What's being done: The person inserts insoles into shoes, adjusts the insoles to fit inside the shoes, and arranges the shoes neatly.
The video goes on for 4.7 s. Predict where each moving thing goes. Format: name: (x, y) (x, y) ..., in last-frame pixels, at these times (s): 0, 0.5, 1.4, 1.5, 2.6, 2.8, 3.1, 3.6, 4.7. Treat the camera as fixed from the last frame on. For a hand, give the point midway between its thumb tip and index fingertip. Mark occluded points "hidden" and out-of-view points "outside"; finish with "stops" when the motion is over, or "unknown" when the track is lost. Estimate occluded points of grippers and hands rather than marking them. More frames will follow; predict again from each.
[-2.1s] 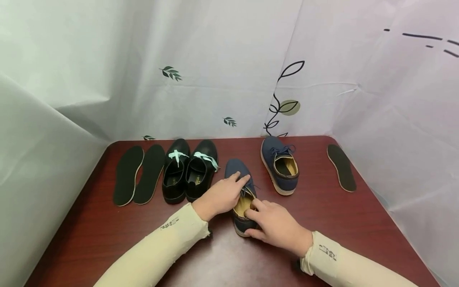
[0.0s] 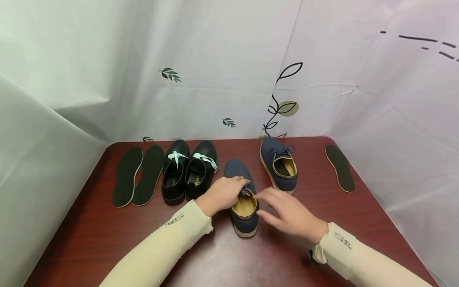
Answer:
dark insole with pale edge: (340, 167) (340, 167) (338, 164) (338, 164) (337, 175) (337, 176) (336, 177) (337, 175) (298, 206)
right hand: (254, 208) (304, 168) (331, 168) (331, 169) (332, 171) (331, 172) (331, 173) (332, 168) (289, 194)

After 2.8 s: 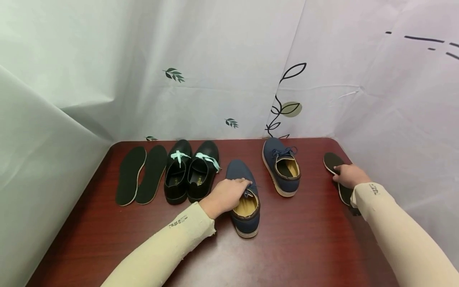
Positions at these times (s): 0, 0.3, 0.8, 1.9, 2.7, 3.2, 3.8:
dark insole with pale edge: (340, 178) (339, 178) (340, 177) (301, 207) (277, 230) (265, 225) (258, 228)
right hand: (335, 173) (334, 174) (335, 169) (291, 195) (264, 223) (252, 219) (249, 219)

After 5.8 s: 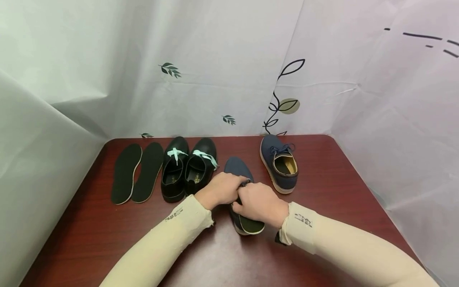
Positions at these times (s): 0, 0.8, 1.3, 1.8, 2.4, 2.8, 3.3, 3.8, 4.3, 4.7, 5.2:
dark insole with pale edge: (249, 222) (242, 211) (243, 219) hidden hidden hidden hidden hidden hidden (247, 200) (245, 204)
right hand: (238, 207) (241, 217) (245, 213) (246, 212) (239, 212) (244, 216) (242, 210) (235, 211) (236, 219) (237, 220) (242, 228)

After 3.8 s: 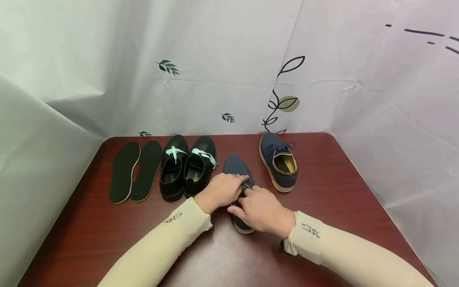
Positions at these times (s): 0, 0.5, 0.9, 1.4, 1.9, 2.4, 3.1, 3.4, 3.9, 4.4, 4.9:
navy blue lace-up shoe: (242, 190) (242, 190) (242, 193) (242, 193) (242, 193) (242, 194) (243, 193) (240, 193) (245, 186) (257, 171) (270, 163)
dark insole with pale edge: hidden hidden (247, 199) (245, 203) (244, 201) (245, 200) (246, 202) (244, 203) (254, 199) (268, 189) (282, 182)
left hand: (243, 183) (243, 183) (242, 184) (243, 184) (243, 184) (242, 184) (240, 180) (227, 174) (217, 167) (227, 156) (239, 150)
right hand: (235, 210) (235, 218) (237, 219) (242, 227) (241, 229) (239, 227) (239, 231) (241, 232) (252, 228) (266, 214) (282, 209)

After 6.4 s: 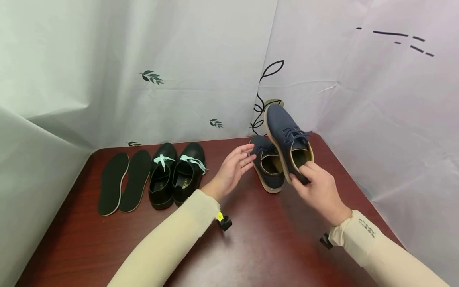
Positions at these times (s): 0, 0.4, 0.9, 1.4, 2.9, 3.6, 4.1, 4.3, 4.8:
navy blue lace-up shoe: (288, 143) (297, 147) (289, 159) stops
dark insole with pale edge: (301, 159) (305, 159) (294, 165) stops
left hand: (248, 149) (243, 159) (237, 173) (230, 182) (190, 205) (175, 212) (173, 215) stops
right hand: (295, 180) (300, 177) (290, 182) (290, 182) (248, 179) (193, 194) (176, 194) (176, 197) (180, 206)

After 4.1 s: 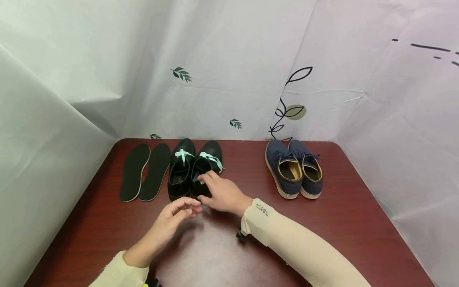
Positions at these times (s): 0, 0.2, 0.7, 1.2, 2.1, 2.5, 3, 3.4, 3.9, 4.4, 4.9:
black leather shoe with mint laces: (207, 168) (207, 169) (206, 168) (209, 168) (222, 164) (227, 171) (237, 184) (236, 196) (234, 196) stops
left hand: (191, 209) (191, 210) (191, 212) (186, 211) (197, 184) (203, 167) (218, 180) (223, 193) (221, 191) stops
right hand: (194, 190) (194, 192) (196, 201) (198, 205) (221, 208) (231, 219) (238, 236) (233, 245) (228, 235) (229, 193) (230, 188)

